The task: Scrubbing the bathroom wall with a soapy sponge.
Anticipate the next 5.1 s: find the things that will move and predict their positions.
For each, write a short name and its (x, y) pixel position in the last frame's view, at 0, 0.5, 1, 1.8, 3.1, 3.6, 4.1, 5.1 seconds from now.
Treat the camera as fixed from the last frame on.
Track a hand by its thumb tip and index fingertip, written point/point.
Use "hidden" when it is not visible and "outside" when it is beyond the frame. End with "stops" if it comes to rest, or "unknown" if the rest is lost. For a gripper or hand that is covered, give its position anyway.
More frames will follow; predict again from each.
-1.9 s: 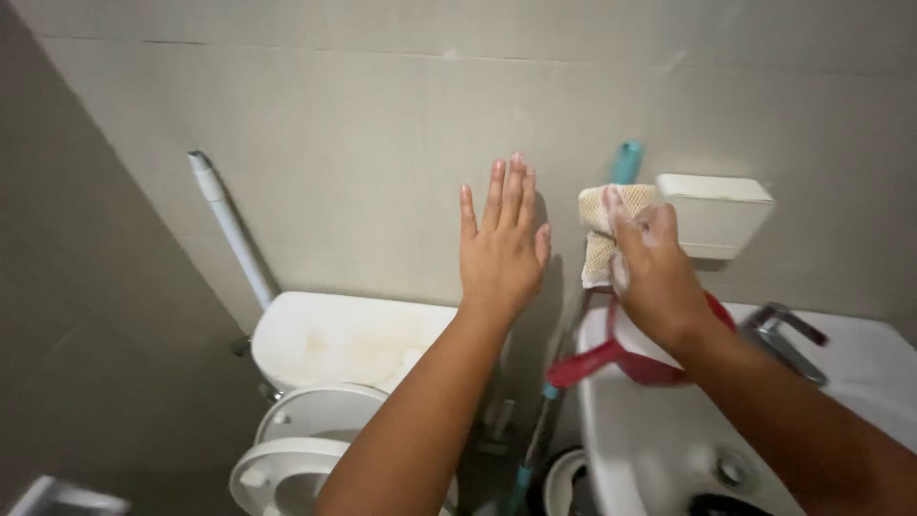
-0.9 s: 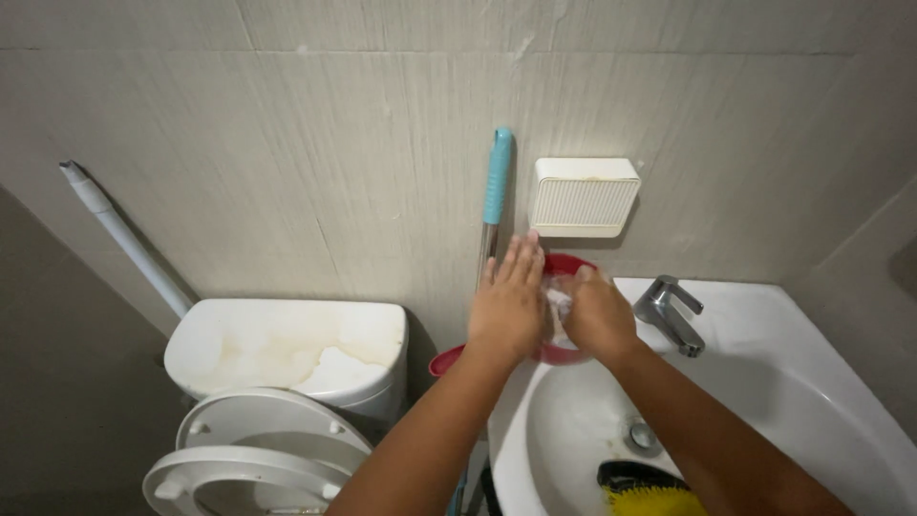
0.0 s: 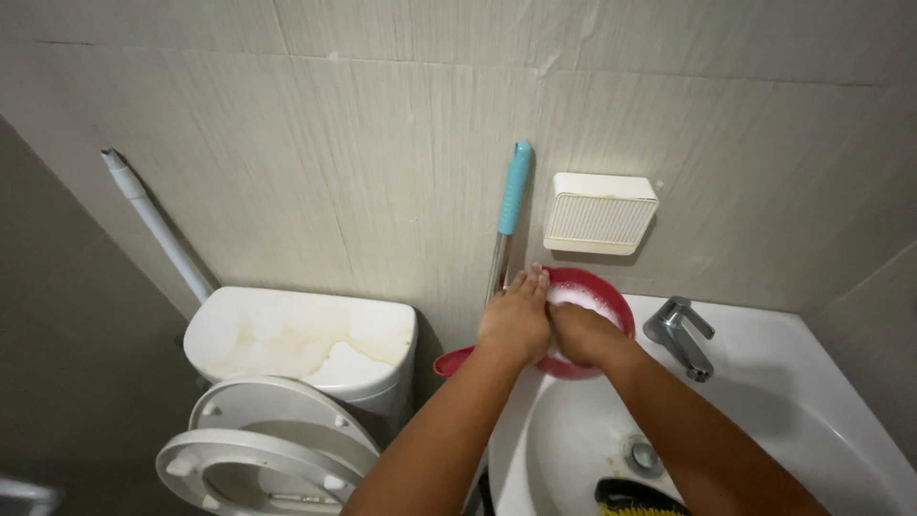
beige mesh sponge cloth: (567, 303) (574, 296) (581, 290) (589, 290) (181, 174) (172, 171) (195, 148) (195, 176)
left hand: (538, 311)/(541, 271) (537, 311)/(540, 272) (543, 291)/(550, 255) (548, 301)/(553, 255) (159, 234)/(63, 115) (144, 213)/(50, 93) (171, 177)/(90, 61) (120, 148)/(33, 43)
right hand: (545, 335)/(539, 318) (547, 333)/(544, 318) (580, 298)/(579, 286) (604, 310)/(601, 291) (194, 194)/(160, 131) (180, 191)/(152, 133) (203, 158)/(176, 109) (175, 156)/(210, 152)

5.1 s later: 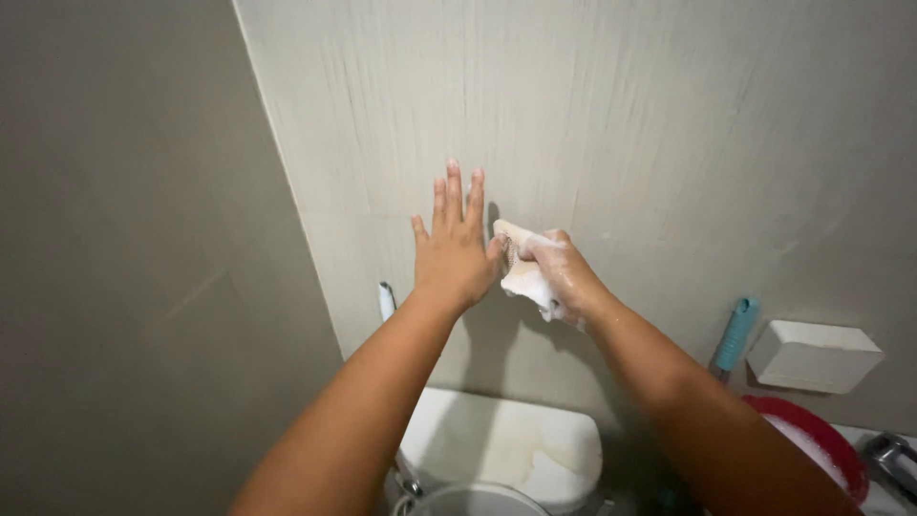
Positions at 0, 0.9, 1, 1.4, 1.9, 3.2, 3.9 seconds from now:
beige mesh sponge cloth: (526, 262) (481, 221) (480, 227) (527, 139) (514, 150) (479, 151) (488, 36)
left hand: (501, 241)/(476, 171) (456, 205)/(428, 146) (454, 206)/(432, 148) (444, 196)/(435, 153) (437, 201)/(432, 158) (394, 197)/(383, 159) (393, 209)/(388, 173)
right hand: (526, 248)/(532, 245) (476, 233)/(478, 207) (481, 239)/(478, 215) (523, 177)/(499, 124) (512, 208)/(522, 206) (478, 200)/(482, 181) (486, 99)/(484, 79)

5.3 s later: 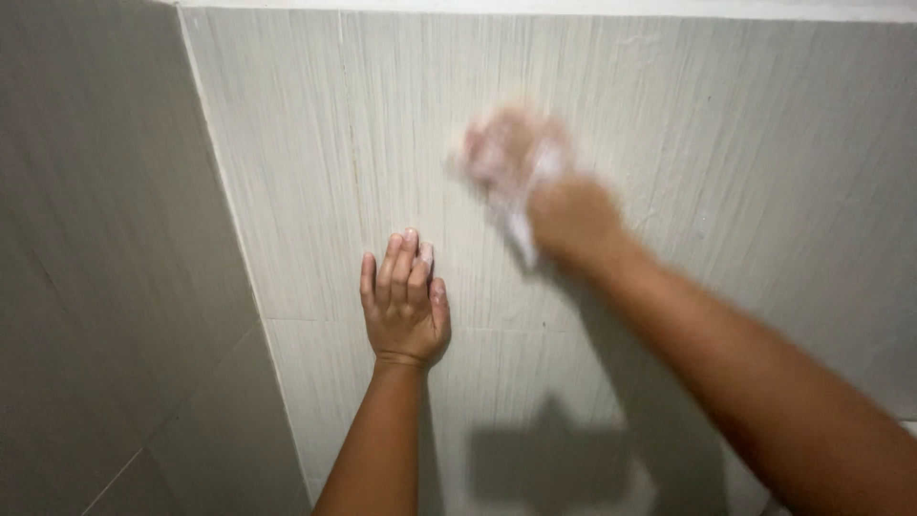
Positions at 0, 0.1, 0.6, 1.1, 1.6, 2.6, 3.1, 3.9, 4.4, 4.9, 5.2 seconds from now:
beige mesh sponge cloth: (509, 165) (534, 76) (449, 213) (441, 203) (457, 74) (393, 112) (344, 125) (334, 79) (291, 65) (339, 141) (376, 158)
left hand: (434, 281)/(430, 248) (433, 282)/(429, 249) (433, 280)/(427, 245) (441, 282)/(433, 255) (400, 269)/(324, 205) (396, 318)/(328, 223) (402, 320)/(341, 221) (417, 328)/(354, 231) (417, 324)/(354, 228) (410, 317)/(354, 229) (412, 312)/(333, 241)
right hand: (513, 190)/(475, 137) (508, 118)/(486, 56) (445, 256)/(414, 215) (434, 239)/(396, 192) (447, 92)/(432, 37) (367, 156)/(337, 86) (352, 150)/(283, 112) (375, 133)/(351, 111) (339, 104)/(279, 57) (384, 188)/(343, 170) (416, 213)/(401, 198)

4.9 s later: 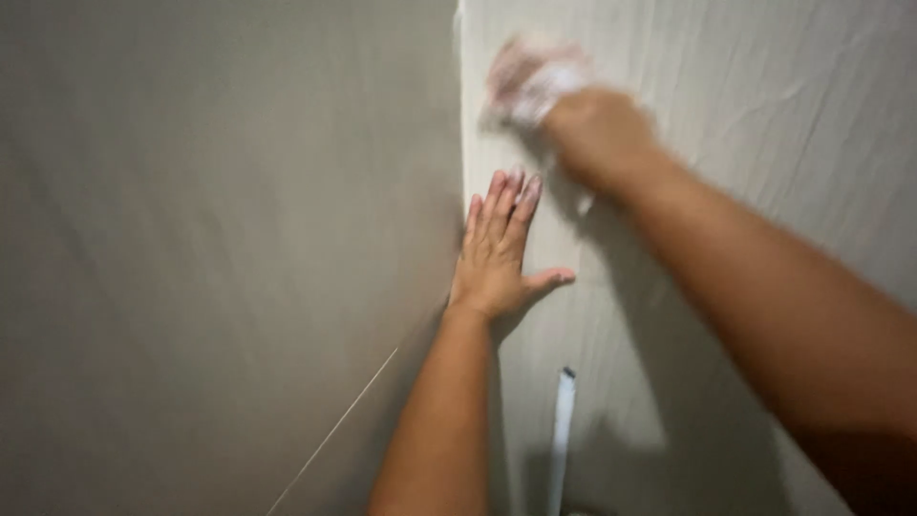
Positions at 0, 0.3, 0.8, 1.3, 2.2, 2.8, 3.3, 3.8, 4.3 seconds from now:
beige mesh sponge cloth: (530, 86) (563, 106) (551, 171) (524, 205) (508, 18) (491, 99) (491, 139) (539, 98) (552, 78)
left hand: (572, 280)/(529, 180) (573, 276)/(508, 190) (559, 290)/(507, 209) (550, 298)/(499, 212) (494, 251)/(476, 191) (498, 254)/(482, 202) stops
right hand: (568, 139)/(527, 118) (597, 169)/(581, 153) (561, 207)/(521, 168) (530, 252)/(492, 203) (540, 79)/(521, 64) (505, 144)/(448, 122) (498, 176)/(462, 123) (536, 144)/(505, 82) (545, 144)/(506, 95)

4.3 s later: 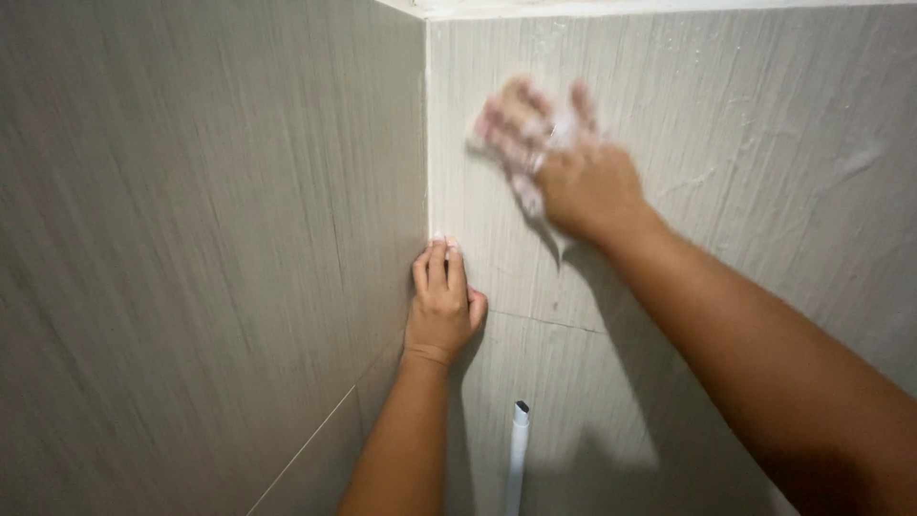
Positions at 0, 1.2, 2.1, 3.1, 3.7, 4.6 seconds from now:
beige mesh sponge cloth: (510, 132) (485, 130) (671, 127) (802, 169) (766, 279) (731, 346)
left hand: (466, 287)/(450, 246) (481, 293)/(467, 249) (576, 284)/(565, 228) (684, 341)/(659, 249) (693, 381)/(682, 307) (677, 355)/(674, 294)
right hand: (506, 189)/(470, 145) (491, 178)/(453, 118) (652, 168)/(645, 111) (772, 206)/(770, 153) (765, 304)/(745, 272) (762, 375)/(707, 361)

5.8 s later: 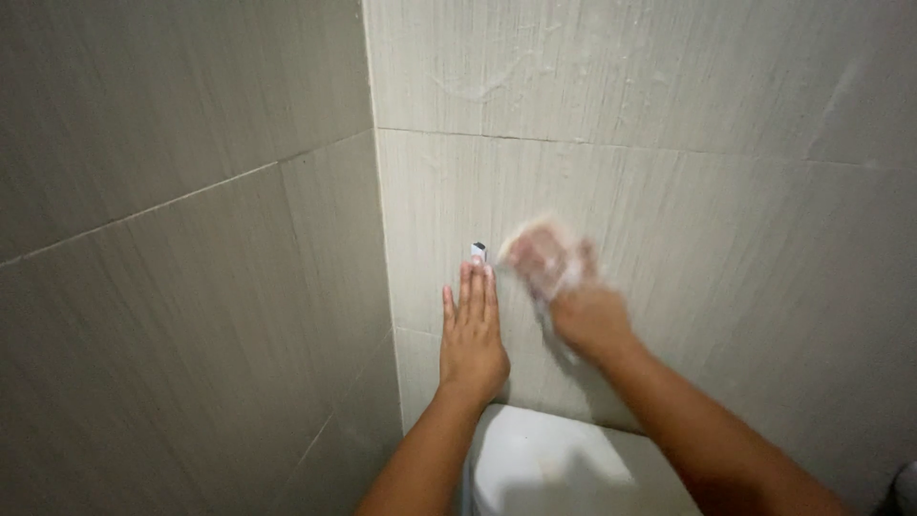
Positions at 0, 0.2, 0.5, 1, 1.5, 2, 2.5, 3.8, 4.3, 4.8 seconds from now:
beige mesh sponge cloth: (537, 258) (514, 335) (527, 212) (562, 289) (459, 217) (452, 295) (431, 197) (334, 327) (350, 309) (243, 363)
left hand: (483, 339)/(484, 269) (474, 337)/(466, 267) (453, 331)/(434, 267) (467, 338)/(442, 290) (474, 357)/(474, 311) (430, 322)/(412, 273) (413, 333)/(400, 261) (269, 415)/(230, 326) (290, 383)/(263, 307) (162, 482)/(140, 413)
right hand: (549, 295)/(520, 253) (521, 363)/(486, 339) (541, 253)/(507, 208) (570, 314)/(540, 287) (472, 235)/(466, 207) (465, 338)/(457, 311) (448, 240)/(428, 196) (362, 338)/(340, 303) (370, 321)/(338, 265) (251, 395)/(209, 323)

